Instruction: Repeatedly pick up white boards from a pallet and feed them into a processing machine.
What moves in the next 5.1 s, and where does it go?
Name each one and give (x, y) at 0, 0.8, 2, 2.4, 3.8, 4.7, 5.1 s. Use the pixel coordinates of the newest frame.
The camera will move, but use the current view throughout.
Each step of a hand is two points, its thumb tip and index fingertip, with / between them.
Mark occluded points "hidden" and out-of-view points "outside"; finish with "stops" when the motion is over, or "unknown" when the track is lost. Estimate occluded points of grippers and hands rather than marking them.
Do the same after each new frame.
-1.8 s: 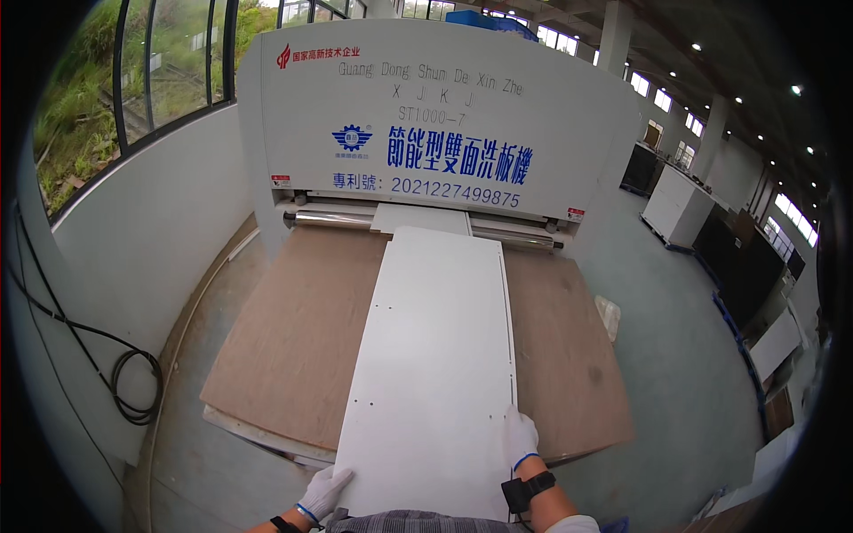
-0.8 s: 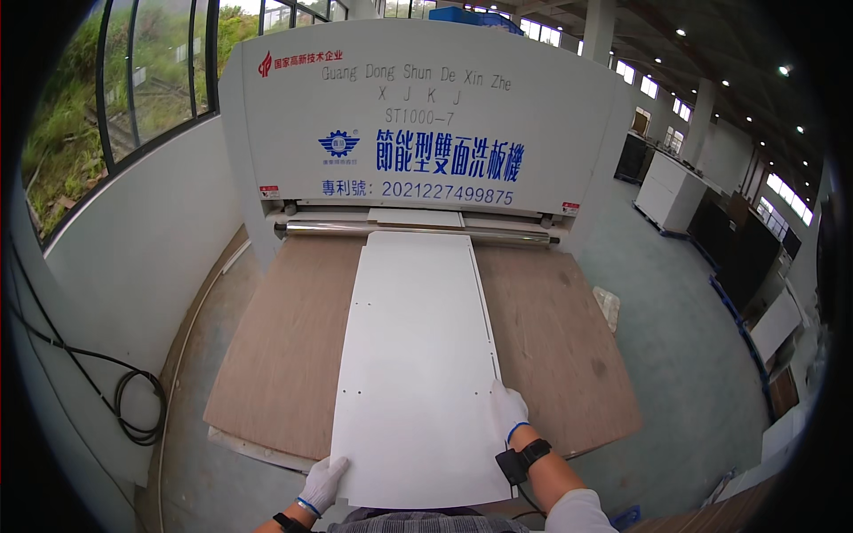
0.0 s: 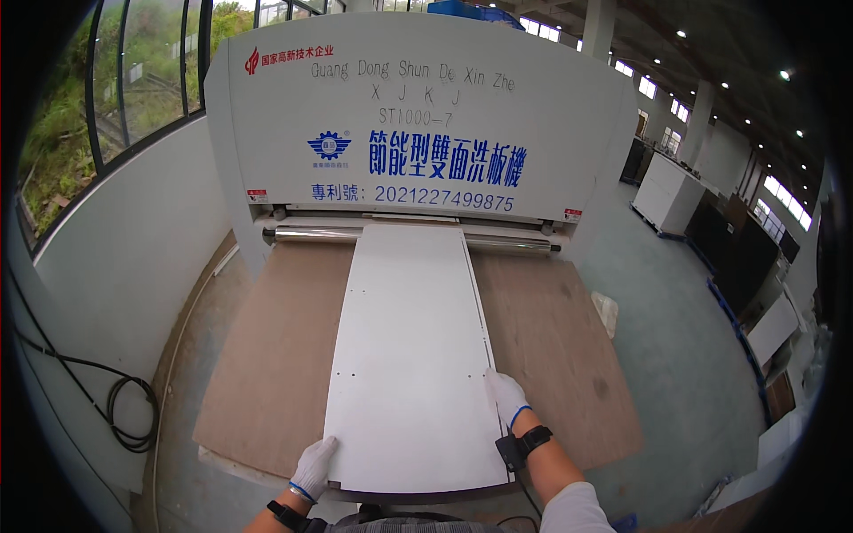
white board with drilled holes: (411, 330) (407, 305) (399, 243) stops
white board with drilled holes: hidden hidden hidden hidden hidden outside (694, 439)
left hand: (332, 442)/(342, 447) (313, 402)/(330, 398) (334, 347)/(312, 332) (644, 517)/(667, 492) outside outside/(572, 523) (481, 518)/(481, 495)
right hand: (490, 372)/(487, 386) (511, 425)/(493, 426) (542, 448)/(528, 438) (579, 532)/(572, 522) outside (715, 513)/(709, 511) (709, 425)/(697, 419)

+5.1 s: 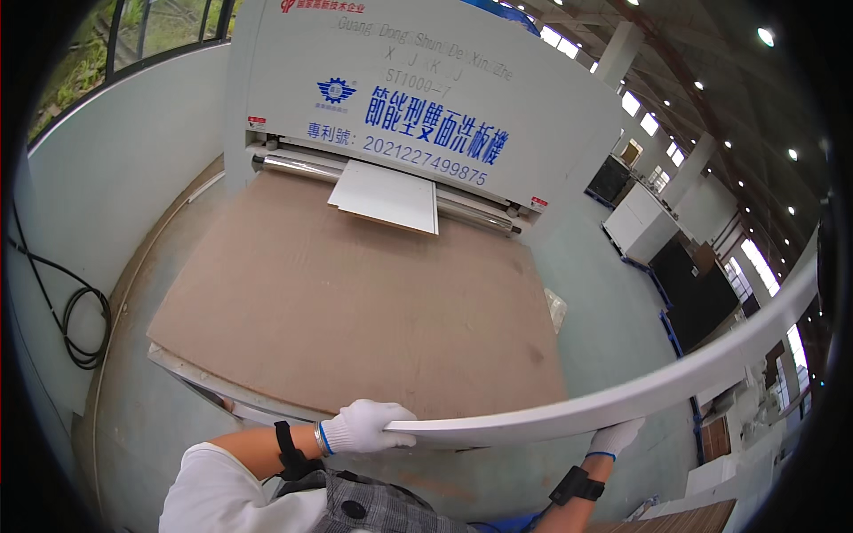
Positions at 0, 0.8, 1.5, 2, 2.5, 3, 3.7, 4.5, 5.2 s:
white board with drilled holes: (626, 402) (395, 283) (376, 301) (371, 313) (372, 291) (371, 267) (378, 250) (379, 242) (379, 237)
left hand: (414, 443)/(417, 422) (307, 431)/(303, 426) (289, 434)/(285, 428) (287, 432)/(284, 426) (284, 402)/(286, 400) (288, 367)/(291, 369) (271, 335)/(286, 336) (276, 320)/(293, 314) (284, 299)/(299, 294)
right hand: (643, 412)/(631, 404) (489, 329)/(477, 343) (457, 346)/(452, 360) (448, 386)/(441, 400) (443, 356)/(437, 374) (443, 326)/(439, 344) (437, 377)/(422, 383) (445, 362)/(430, 365) (444, 347)/(432, 346)

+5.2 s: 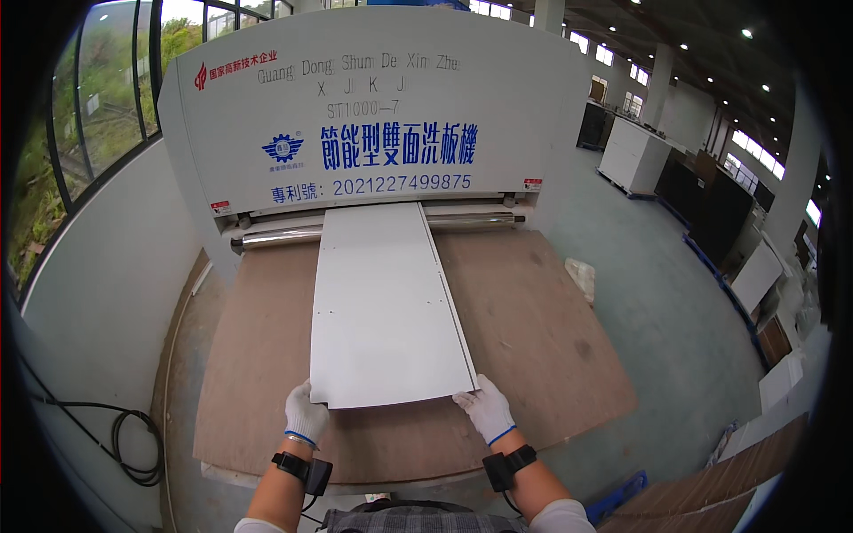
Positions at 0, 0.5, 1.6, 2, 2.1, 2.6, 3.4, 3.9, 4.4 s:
white board with drilled holes: (380, 282) (383, 249) stops
white board with drilled holes: hidden hidden hidden hidden hidden outside (730, 470) (542, 268) (421, 342)
left hand: (307, 382)/(320, 371) (449, 393)/(438, 364) unknown
right hand: (482, 377)/(469, 378) (549, 435)/(533, 432) outside outside/(641, 532) outside/(665, 524) (715, 473)/(719, 462) (695, 447)/(689, 449) (649, 359)/(631, 349) (526, 365)/(516, 378)

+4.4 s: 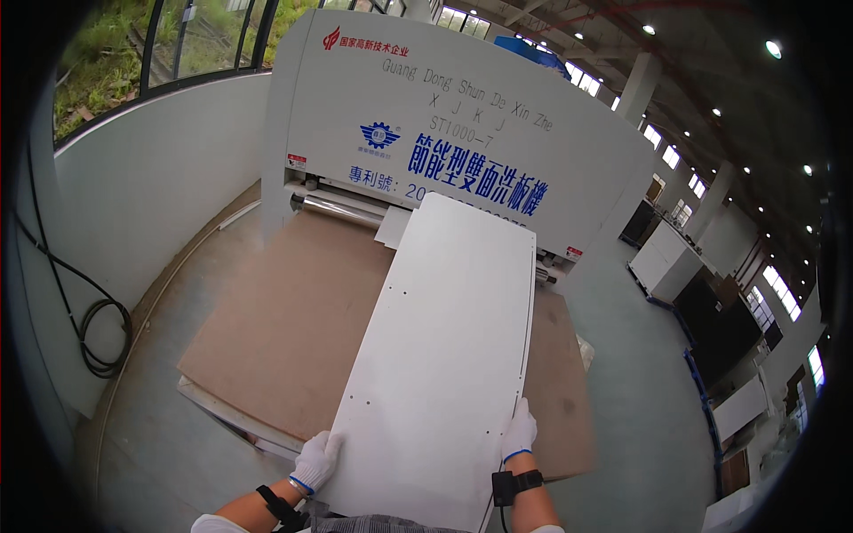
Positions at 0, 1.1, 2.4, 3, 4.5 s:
white board with drilled holes: (446, 346) (428, 357) (429, 329) (430, 298) (436, 279)
left hand: (339, 437)/(334, 446) (322, 431)/(319, 439) (323, 391)/(318, 402) (335, 346)/(332, 366) (317, 339)/(335, 347)
right hand: (526, 399)/(510, 409) (491, 428)/(480, 440) (496, 389)/(479, 407) (490, 378)/(470, 382) (493, 384)/(469, 383)

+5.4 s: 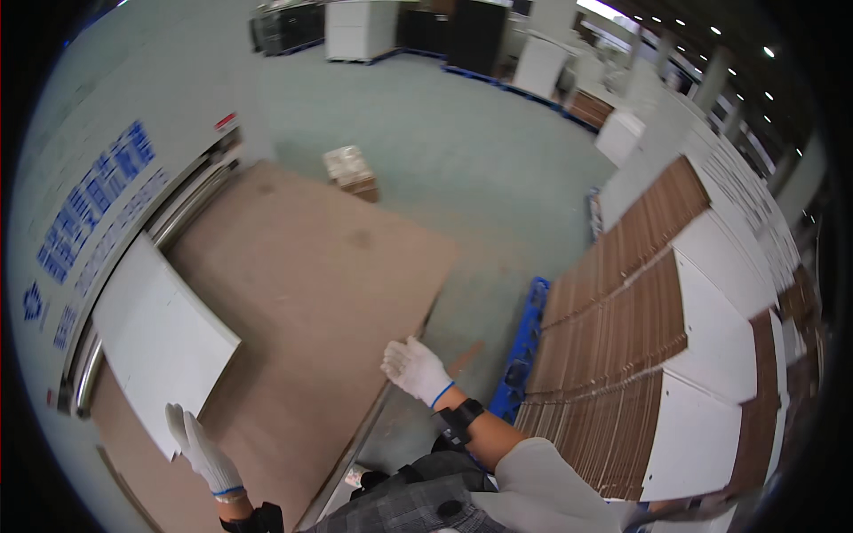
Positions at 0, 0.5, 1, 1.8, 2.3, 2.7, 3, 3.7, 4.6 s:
white grooved board with drilled holes: (740, 220) (740, 220) (750, 228) (739, 217) (705, 205) (669, 208) (593, 214) (255, 421) (216, 494)
left hand: (188, 420)/(171, 407) (596, 268)/(593, 235) (708, 212)/(712, 205) (647, 186)/(657, 180) (565, 188)/(588, 173) (482, 271)/(450, 207) (361, 299)/(365, 288) outside outside
right hand: (412, 339)/(391, 344) (553, 335)/(532, 333) (579, 390)/(574, 380) (685, 285)/(664, 271) (727, 283)/(719, 274) (688, 286)/(683, 272) (646, 272)/(634, 248) (366, 388)/(341, 379) (251, 410)/(245, 419)

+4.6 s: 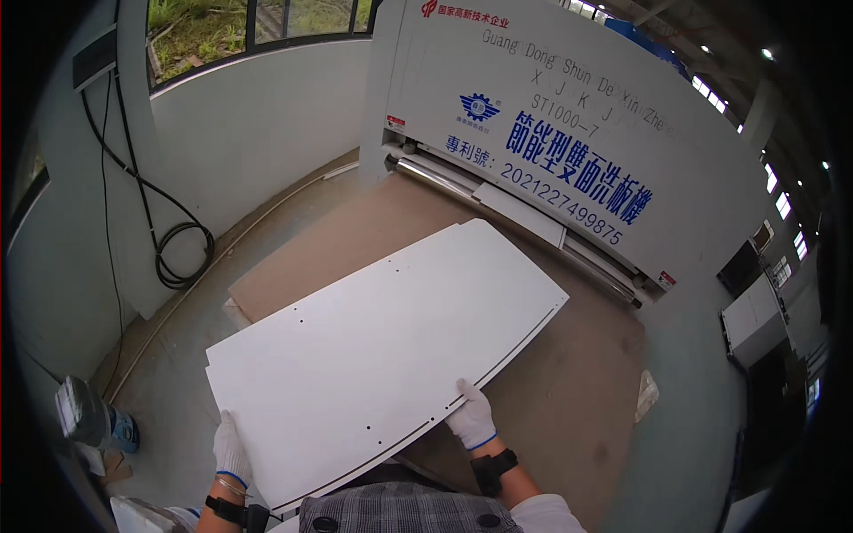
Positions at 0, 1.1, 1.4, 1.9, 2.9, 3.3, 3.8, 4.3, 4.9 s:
white grooved board with drilled holes: (386, 346) (513, 283) (533, 283) (558, 289) (532, 285) (525, 284) (621, 429) stops
left hand: (224, 411)/(244, 415) (325, 380)/(322, 376) (349, 391)/(348, 386) (391, 398)/(402, 396) (415, 367)/(426, 374) (426, 345)/(432, 353) (530, 439)/(519, 443) unknown
right hand: (459, 380)/(446, 370) (506, 306)/(493, 304) (517, 308)/(504, 307) (490, 412)/(473, 409) (465, 486)/(451, 484) (456, 514)/(442, 508) outside outside outside

